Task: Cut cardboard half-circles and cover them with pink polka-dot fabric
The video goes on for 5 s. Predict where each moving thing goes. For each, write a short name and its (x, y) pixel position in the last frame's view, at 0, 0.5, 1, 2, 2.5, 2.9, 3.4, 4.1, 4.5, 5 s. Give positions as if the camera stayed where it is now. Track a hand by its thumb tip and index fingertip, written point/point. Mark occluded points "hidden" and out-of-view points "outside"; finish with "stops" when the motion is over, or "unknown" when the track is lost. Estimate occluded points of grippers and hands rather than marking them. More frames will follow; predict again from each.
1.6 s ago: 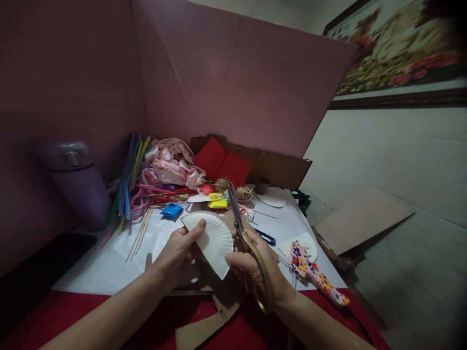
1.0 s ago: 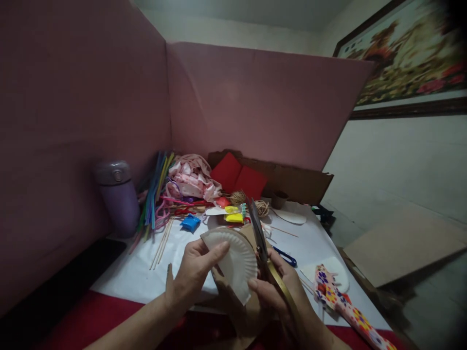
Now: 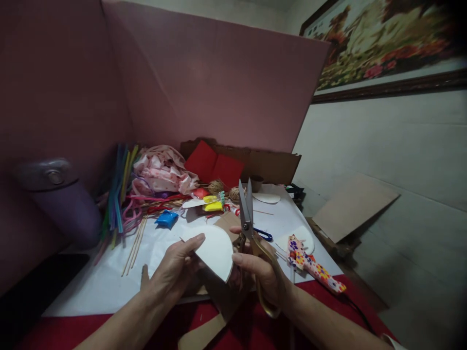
gold-handled scissors: (248, 229) (250, 229) (249, 235) (248, 235) (264, 229) (275, 224) (292, 211) (270, 211) (246, 224) (292, 169)
white paper plate half: (214, 249) (210, 241) (204, 250) (210, 249) (234, 225) (247, 212) (271, 199) (259, 208) stops
cardboard half-circle: (207, 219) (210, 217) (212, 222) (205, 230) (202, 234) (188, 238) (189, 245) (190, 248) (195, 250) (180, 240)
brown cardboard sheet with dangling strip: (226, 288) (226, 288) (226, 288) (226, 288) (226, 288) (226, 288) (226, 288) (226, 288) (234, 261) (239, 192)
left hand: (207, 235)/(209, 235) (204, 236)/(203, 232) (198, 245)/(205, 230) (198, 236)/(202, 242) (180, 218)/(187, 223) (171, 218)/(176, 219) (177, 221)/(181, 225) (177, 222)/(181, 227) (181, 224)/(186, 227) (161, 212)/(169, 212)
right hand: (236, 255)/(235, 226) (233, 253)/(237, 229) (233, 257)/(235, 232) (235, 249)/(237, 248) unknown

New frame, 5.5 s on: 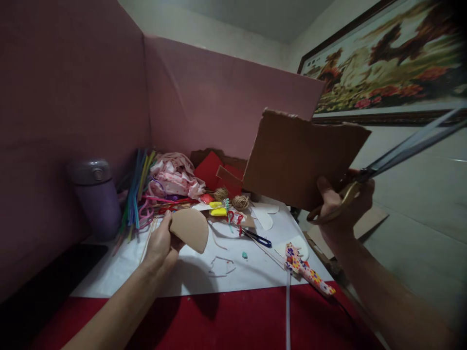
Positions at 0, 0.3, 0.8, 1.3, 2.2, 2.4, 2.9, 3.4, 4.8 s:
gold-handled scissors: (363, 177) (296, 190) (265, 204) (262, 207) (252, 209) (251, 211) (248, 210) (257, 212) (250, 210)
cardboard half-circle: (190, 227) (186, 238) (207, 238) (212, 247) (211, 254) (211, 255) (211, 252) (213, 254) (217, 254)
brown cardboard sheet with dangling strip: (302, 161) (255, 206) (238, 236) (234, 238) (222, 238) (217, 241) (211, 245) (204, 240) (216, 242)
left hand: (173, 213)/(179, 213) (177, 206)/(185, 214) (201, 221)/(198, 219) (213, 229)/(211, 227) (211, 231)/(211, 228) (210, 231)/(210, 227) (210, 231)/(209, 227) (210, 228)/(213, 226) (213, 234)/(213, 228)
right hand: (320, 177)/(343, 172) (278, 201)/(287, 191) (258, 221)/(256, 212) (256, 224)/(251, 215) (248, 226)/(244, 218) (246, 227)/(243, 219) (245, 229)/(243, 219) (249, 225)/(250, 214) (246, 228)/(245, 218)

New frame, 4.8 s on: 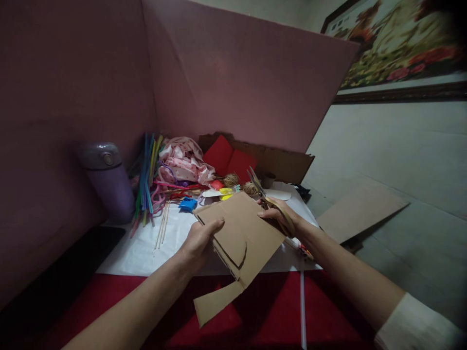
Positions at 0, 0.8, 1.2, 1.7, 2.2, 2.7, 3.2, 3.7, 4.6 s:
gold-handled scissors: (263, 196) (264, 195) (266, 192) (267, 193) (247, 201) (231, 209) (233, 212) (276, 205) (274, 207)
cardboard half-circle: (230, 239) (231, 242) (232, 241) (232, 240) (218, 219) (214, 220) (214, 222) (202, 210) (222, 206)
brown cardboard sheet with dangling strip: (244, 231) (245, 232) (245, 230) (245, 229) (225, 203) (223, 201) (224, 201) (211, 195) (228, 190)
left hand: (226, 220)/(225, 214) (226, 220)/(226, 213) (229, 219)/(227, 209) (229, 220)/(227, 208) (217, 212)/(216, 209) (216, 213)/(217, 212) (216, 214)/(216, 212) (200, 207)/(199, 204) (204, 205)/(209, 201)
right hand: (260, 214)/(258, 204) (261, 212)/(259, 203) (262, 211)/(261, 202) (262, 210)/(261, 201) (246, 214)/(243, 199) (234, 229)/(229, 210) (233, 230)/(230, 210) (255, 210)/(263, 203) (253, 215)/(253, 212)

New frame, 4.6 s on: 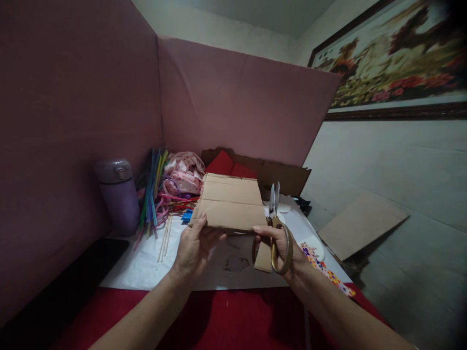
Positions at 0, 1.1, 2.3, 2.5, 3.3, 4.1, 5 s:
gold-handled scissors: (274, 219) (279, 221) (274, 226) (277, 223) (280, 223) (272, 223) (275, 259)
cardboard half-circle: (225, 218) (227, 216) (230, 223) (232, 222) (229, 221) (222, 222) (199, 219)
brown cardboard sheet with dangling strip: (231, 202) (233, 198) (234, 208) (235, 207) (234, 205) (227, 203) (200, 203)
left hand: (208, 217)/(213, 213) (211, 218)/(214, 212) (211, 225)/(213, 220) (212, 222)/(216, 217) (222, 223)/(218, 213) (219, 224)/(218, 215) (209, 219)/(204, 211)
right hand: (255, 227)/(255, 224) (261, 224)/(260, 219) (254, 231)/(262, 231) (256, 229)/(263, 226) (259, 230)/(262, 229) (248, 232)/(256, 230) (293, 267)/(260, 271)

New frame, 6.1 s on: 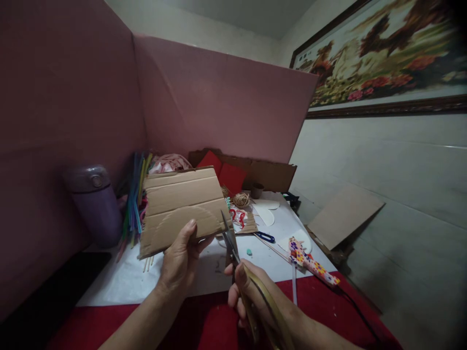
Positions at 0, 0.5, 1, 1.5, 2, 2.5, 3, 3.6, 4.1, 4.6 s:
gold-handled scissors: (236, 257) (233, 249) (233, 248) (231, 246) (232, 247) (234, 246) (236, 243) (241, 244) (241, 244) (244, 240)
cardboard half-circle: (185, 227) (186, 227) (186, 227) (185, 226) (185, 225) (187, 223) (192, 223) (197, 226) (199, 228) (202, 230)
brown cardboard sheet with dangling strip: (184, 206) (184, 205) (184, 204) (185, 203) (185, 201) (191, 201) (198, 201) (209, 204) (214, 204) (219, 205)
left hand: (197, 222)/(194, 219) (197, 222)/(195, 223) (197, 222)/(195, 222) (198, 221)/(196, 220) (199, 221)/(198, 221) (201, 222)/(200, 220) (205, 223)/(205, 223) (209, 228)/(212, 227) (212, 228)/(214, 226) (213, 231)/(208, 243)
right hand: (242, 262)/(227, 273) (236, 262)/(229, 274) (231, 260)/(227, 270) (234, 268)/(225, 267) (229, 265)/(225, 266) (234, 264)/(227, 267) (243, 260)/(233, 265) (247, 263)/(238, 269) (244, 265)/(240, 270) (257, 247)/(251, 272)

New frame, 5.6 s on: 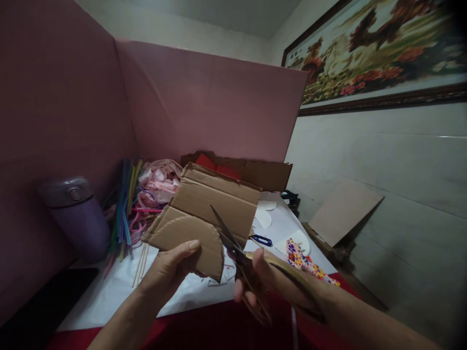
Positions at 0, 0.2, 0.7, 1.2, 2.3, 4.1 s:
gold-handled scissors: (238, 254) (238, 251) (242, 251) (241, 250) (247, 256) (250, 252)
brown cardboard sheet with dangling strip: (211, 213) (211, 212) (215, 211) (215, 212) (215, 213) (220, 216)
right hand: (262, 249)/(250, 302) (248, 252)/(247, 293) (254, 250)/(261, 283) (250, 255)/(253, 277) (266, 247)/(265, 296) (268, 247)/(256, 278)

